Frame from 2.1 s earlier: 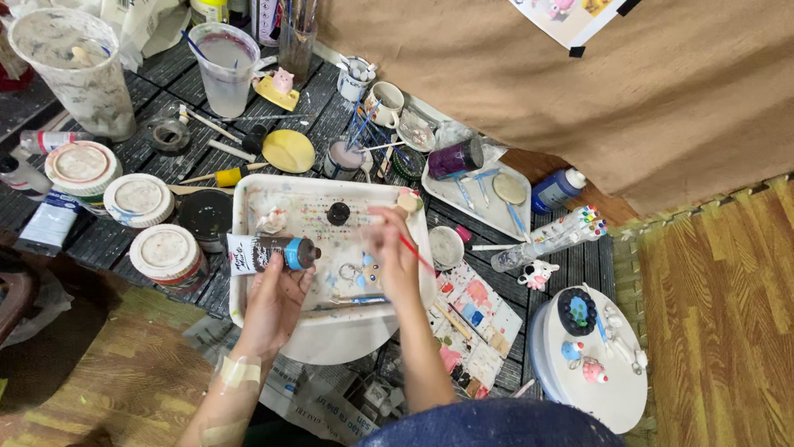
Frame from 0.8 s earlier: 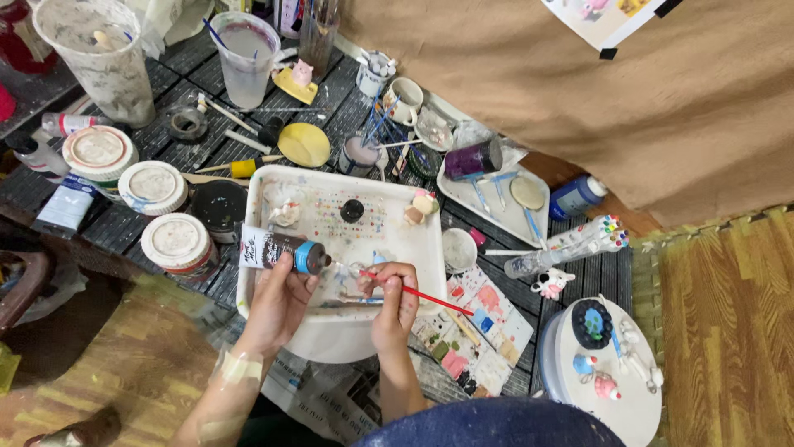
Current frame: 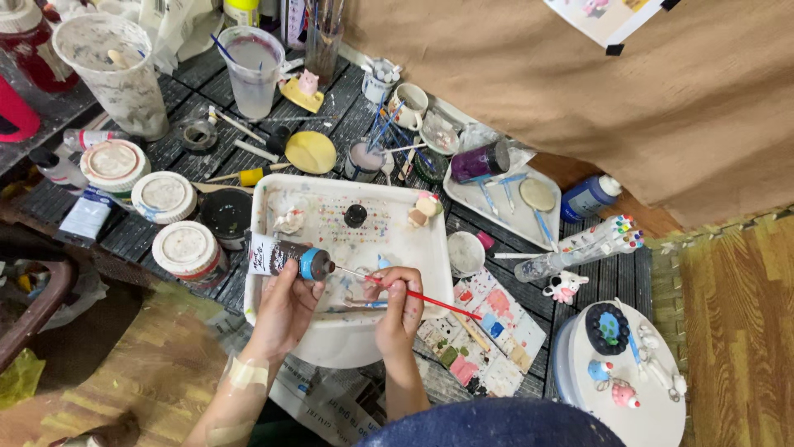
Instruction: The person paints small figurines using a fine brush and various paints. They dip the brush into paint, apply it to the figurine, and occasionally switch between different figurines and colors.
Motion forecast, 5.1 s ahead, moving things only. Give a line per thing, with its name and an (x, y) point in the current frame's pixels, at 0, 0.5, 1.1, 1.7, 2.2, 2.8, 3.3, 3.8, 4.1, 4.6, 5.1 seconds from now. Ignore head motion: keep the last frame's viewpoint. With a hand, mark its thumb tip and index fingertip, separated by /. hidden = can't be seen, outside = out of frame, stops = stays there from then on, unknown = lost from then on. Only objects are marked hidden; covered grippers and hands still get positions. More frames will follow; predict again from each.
acrylic paint tube with blue band: (289, 258) (292, 258) (300, 259) (300, 258) (300, 258) (305, 266) (303, 267) (307, 271) stops
black tube cap: (355, 215) (355, 215) (360, 258) (361, 276) (360, 273) (366, 276) (362, 273) (371, 281) (372, 283) (367, 281) (371, 286)
red fine paintbrush: (414, 294) (382, 258) (400, 279) (391, 304) (390, 291) (396, 288) (410, 292) (406, 291) (404, 294) (407, 295) (402, 301)
left hand: (289, 261)/(310, 249) (293, 257)/(311, 249) (312, 265)/(322, 258) (324, 272)/(326, 258) (322, 267)/(325, 260) (332, 277)/(329, 253) (329, 277)/(329, 258) (336, 283)/(335, 260) stops
right hand: (396, 279)/(383, 282) (371, 231)/(376, 218) (360, 278)/(389, 268) (354, 289)/(382, 285) (351, 286)/(383, 286) (370, 272)/(383, 277) (371, 284)/(401, 280) (377, 276)/(395, 278) (378, 279)/(387, 273) (376, 287)/(395, 280) (367, 295)/(398, 291)

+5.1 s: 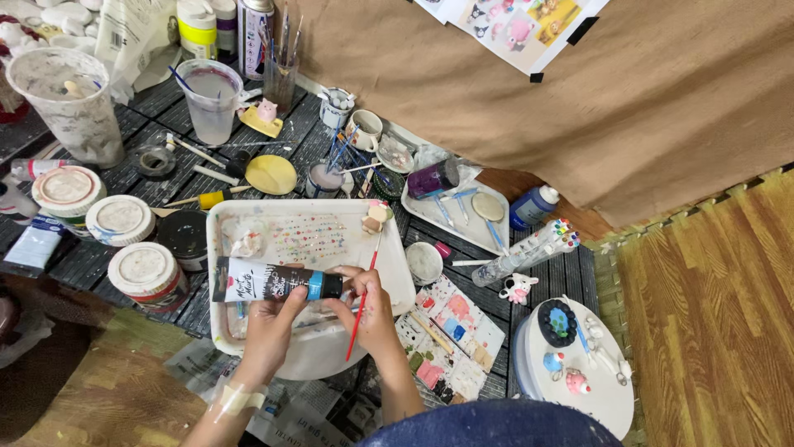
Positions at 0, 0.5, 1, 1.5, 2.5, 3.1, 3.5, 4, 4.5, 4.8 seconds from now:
acrylic paint tube with blue band: (269, 282) (296, 305) (296, 309) (314, 292) (291, 208) stops
black tube cap: (333, 286) (357, 302) (359, 305) (369, 299) (257, 196) stops
red fine paintbrush: (363, 299) (372, 300) (375, 304) (382, 301) (439, 295) (425, 299) (419, 294) stops
large paint-stained white tray: (308, 271) (308, 271) (308, 271) (308, 271) (313, 256) stops
left hand: (301, 288)/(301, 272) (330, 321)/(330, 293) (329, 319)/(328, 294) (341, 314)/(336, 285) (329, 311)/(330, 288) (353, 302)/(345, 261) (351, 299)/(349, 263) stops
right hand: (329, 297)/(359, 291) (362, 281)/(358, 287) (370, 292)/(368, 292) (378, 280)/(376, 284) (396, 282)/(405, 283) (385, 288)/(386, 288) (382, 284)/(381, 284) stops

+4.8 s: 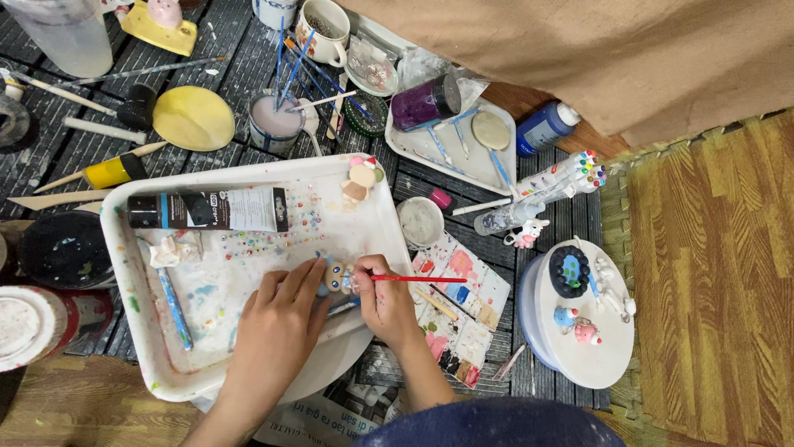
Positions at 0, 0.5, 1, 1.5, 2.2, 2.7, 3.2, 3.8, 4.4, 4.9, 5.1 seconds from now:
red fine paintbrush: (408, 278) (408, 277) (412, 277) (410, 277) (411, 276) (410, 275) (412, 274) (433, 272) (438, 329) (426, 359) (426, 360)
blue-eared animal figurine: (339, 277) (338, 276) (339, 277) (340, 277) (340, 278) (340, 278) (340, 277) (339, 276) (310, 302) stops
large paint-stained white tray: (253, 269) (253, 269) (253, 269) (253, 269) (253, 269) (253, 269) (253, 269) (253, 269) (257, 274) (264, 296) (267, 293)
left hand: (328, 302)/(318, 263) (329, 303)/(318, 262) (329, 304)/(317, 262) (329, 305)/(320, 264) (329, 304)/(319, 263) (329, 303)/(319, 262) (330, 303)/(318, 264) (326, 304)/(316, 262) (272, 332)/(272, 290) (256, 371)/(246, 341) (277, 367)/(258, 334)
right hand: (359, 271)/(359, 270) (359, 270)/(358, 270) (362, 270)/(359, 272) (362, 271)/(359, 271) (362, 271)/(359, 271) (362, 270)/(359, 272) (363, 269)/(361, 271) (381, 263)/(375, 267) (406, 306)/(405, 302) (398, 331)/(396, 323) (399, 330)/(397, 323)

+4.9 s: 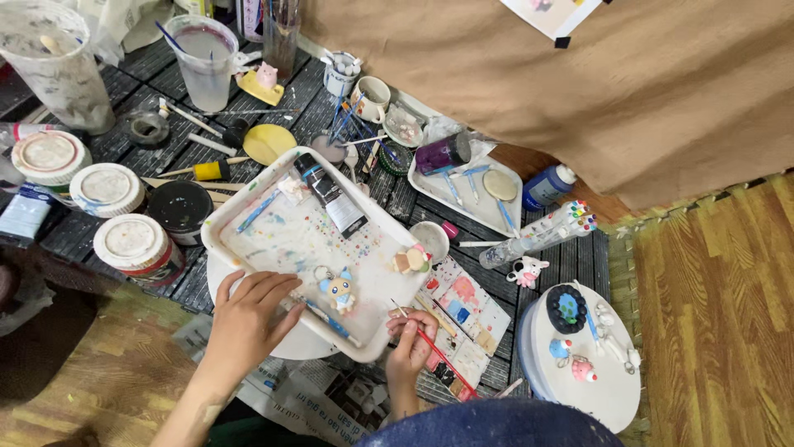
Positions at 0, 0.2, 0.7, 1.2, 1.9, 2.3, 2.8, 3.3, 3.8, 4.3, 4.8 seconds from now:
red fine paintbrush: (435, 349) (435, 350) (430, 352) (431, 351) (436, 354) (439, 348) (459, 291) (456, 260) (451, 279) (456, 296) (452, 296)
blue-eared animal figurine: (339, 291) (339, 291) (341, 290) (354, 276) (384, 284) (398, 275) (398, 275) (398, 275) (403, 249) (391, 232) (388, 236)
large paint-stained white tray: (315, 252) (317, 251) (315, 248) (315, 248) (315, 248) (313, 244) (310, 242) (312, 243) (302, 234) stops
left hand: (299, 309)/(297, 282) (315, 310)/(306, 279) (348, 315)/(337, 271) (350, 297)/(352, 257) (371, 305)/(375, 263) (366, 321)/(371, 269) (334, 303)/(331, 278) (343, 297)/(338, 274) (392, 291)/(378, 252) (374, 286)/(372, 244) (368, 302)/(369, 252)
right hand: (412, 320)/(411, 315) (413, 320)/(412, 315) (411, 321)/(409, 317) (411, 319)/(407, 318) (415, 320)/(412, 317) (419, 312)/(417, 308) (432, 266)/(429, 266) (421, 256)/(417, 261) (421, 259)/(415, 261) (428, 273)/(425, 272) (416, 281)/(408, 283)

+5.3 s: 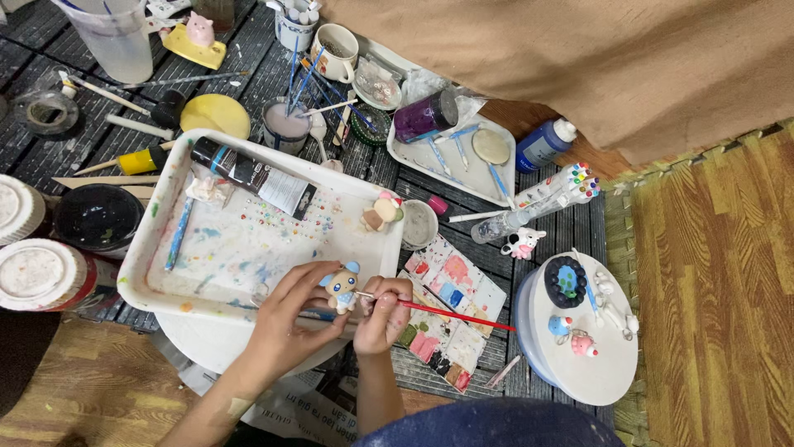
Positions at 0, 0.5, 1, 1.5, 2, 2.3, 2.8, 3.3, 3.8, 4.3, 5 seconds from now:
red fine paintbrush: (435, 310) (432, 309) (432, 306) (430, 304) (430, 304) (430, 305) (430, 306) (430, 306) (429, 307) (430, 307) (424, 327)
left hand: (342, 320)/(339, 265) (343, 320)/(338, 266) (345, 320)/(339, 268) (343, 320)/(338, 266) (343, 320)/(337, 267) (344, 321)/(338, 268) (343, 322)/(339, 269) (343, 321)/(338, 270) (342, 321)/(338, 269) (343, 322)/(339, 268) (346, 312)/(323, 260)

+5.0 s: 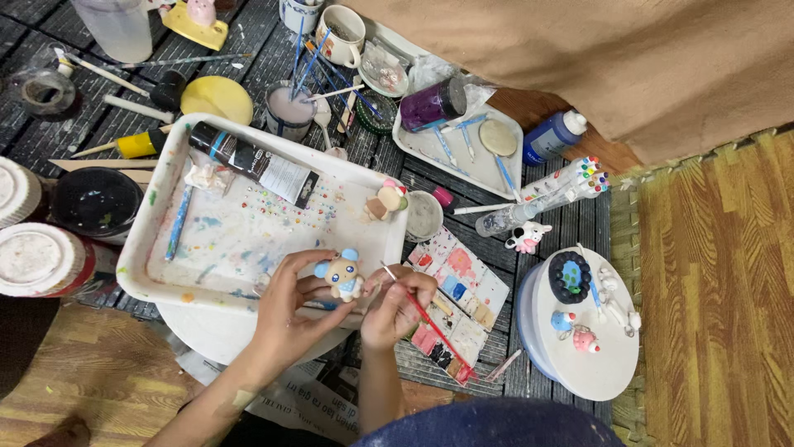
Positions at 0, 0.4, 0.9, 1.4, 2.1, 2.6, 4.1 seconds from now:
blue-eared animal figurine: (341, 274) (348, 274) (340, 260) (365, 273) stops
left hand: (351, 303)/(328, 250) (324, 289)/(326, 255) (321, 268)/(343, 232) (355, 296)/(368, 255) (352, 299)/(367, 251) stops
right hand: (399, 287)/(401, 284) (404, 276)/(411, 282) (399, 265)/(408, 269) (424, 306)/(397, 299) (413, 296)/(392, 299) stops

